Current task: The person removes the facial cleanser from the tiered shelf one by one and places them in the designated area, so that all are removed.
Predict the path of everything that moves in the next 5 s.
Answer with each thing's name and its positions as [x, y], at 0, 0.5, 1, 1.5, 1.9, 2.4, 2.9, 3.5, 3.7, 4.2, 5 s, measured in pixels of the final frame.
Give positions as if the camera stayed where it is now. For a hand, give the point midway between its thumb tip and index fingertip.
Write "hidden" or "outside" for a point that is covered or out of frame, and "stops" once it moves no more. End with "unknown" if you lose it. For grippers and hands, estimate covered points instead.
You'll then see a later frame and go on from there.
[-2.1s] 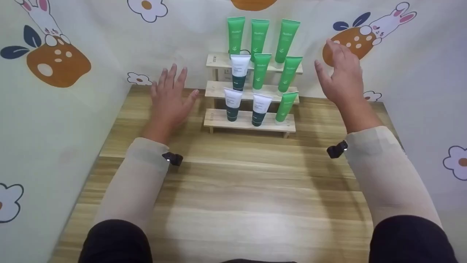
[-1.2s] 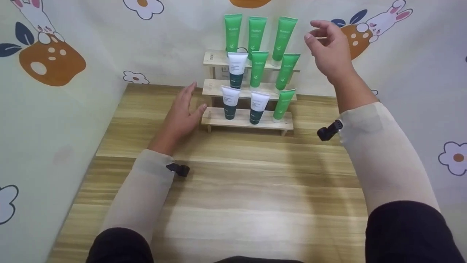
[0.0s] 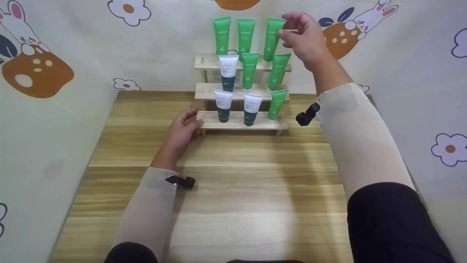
green cleanser tube: [272, 39] [274, 39] [293, 39] [307, 47] [310, 59] [307, 77] [303, 91] [302, 101] [302, 102] stops
right hand: [277, 27] [278, 30] [298, 31] [314, 35] [317, 46] [314, 65] [308, 80] [304, 90] [304, 91] [303, 94] [310, 79]

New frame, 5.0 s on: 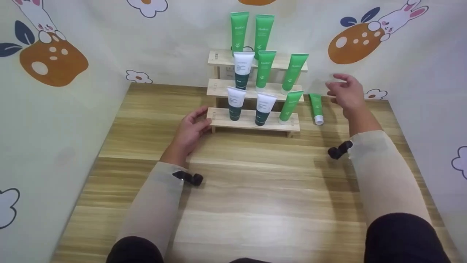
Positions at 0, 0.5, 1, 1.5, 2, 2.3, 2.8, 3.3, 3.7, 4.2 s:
green cleanser tube: [263, 36] [263, 36] [263, 36] [263, 36] [263, 36] [263, 36] [262, 35] [276, 37] [289, 40] [306, 38]
right hand: [326, 81] [327, 54] [318, 35] [298, 21] [276, 19] [270, 21] [265, 22] [281, 23] [297, 25] [313, 26]

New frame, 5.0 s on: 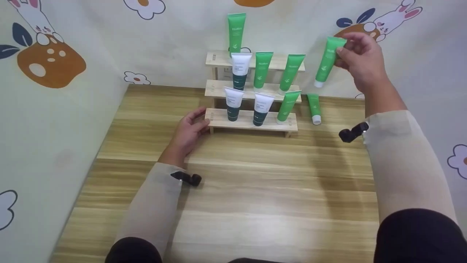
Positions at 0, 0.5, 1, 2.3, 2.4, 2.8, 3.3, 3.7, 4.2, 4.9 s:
green cleanser tube: [328, 61] [332, 85] [335, 99] [329, 109] stops
right hand: [336, 45] [341, 71] [341, 84] [333, 96] [333, 97] [335, 97] [332, 81] [326, 70] [322, 51] [299, 20]

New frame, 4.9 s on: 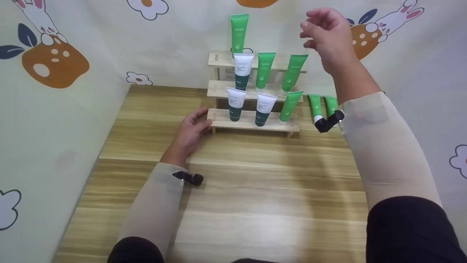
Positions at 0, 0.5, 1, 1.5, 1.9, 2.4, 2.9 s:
green cleanser tube: [239, 35] [239, 35] [239, 35] [239, 35] [246, 35] [275, 38] [300, 39]
right hand: [302, 21] [272, 14] [248, 20] [243, 23] [252, 23] [282, 23] [310, 25]

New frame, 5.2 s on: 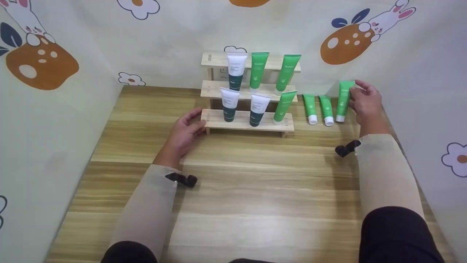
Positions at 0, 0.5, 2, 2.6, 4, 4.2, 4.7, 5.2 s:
green cleanser tube: [286, 72] [286, 72] [286, 72] [286, 72] [286, 72] [286, 72] [290, 71] [303, 75]
right hand: [350, 85] [345, 91] [346, 89] [324, 76] [295, 63] [292, 64] [296, 62] [308, 67]

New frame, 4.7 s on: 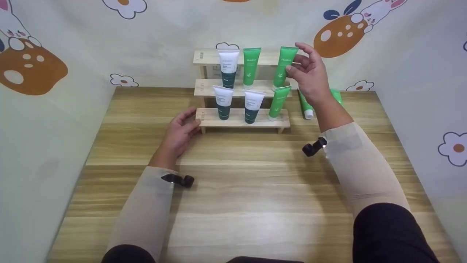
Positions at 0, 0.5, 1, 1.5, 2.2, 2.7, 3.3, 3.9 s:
green cleanser tube: [284, 66] [297, 70] [319, 77] [336, 86] [355, 95] [352, 101] stops
right hand: [289, 57] [302, 61] [325, 68] [341, 75] [359, 84] [356, 90] [349, 92] [354, 88]

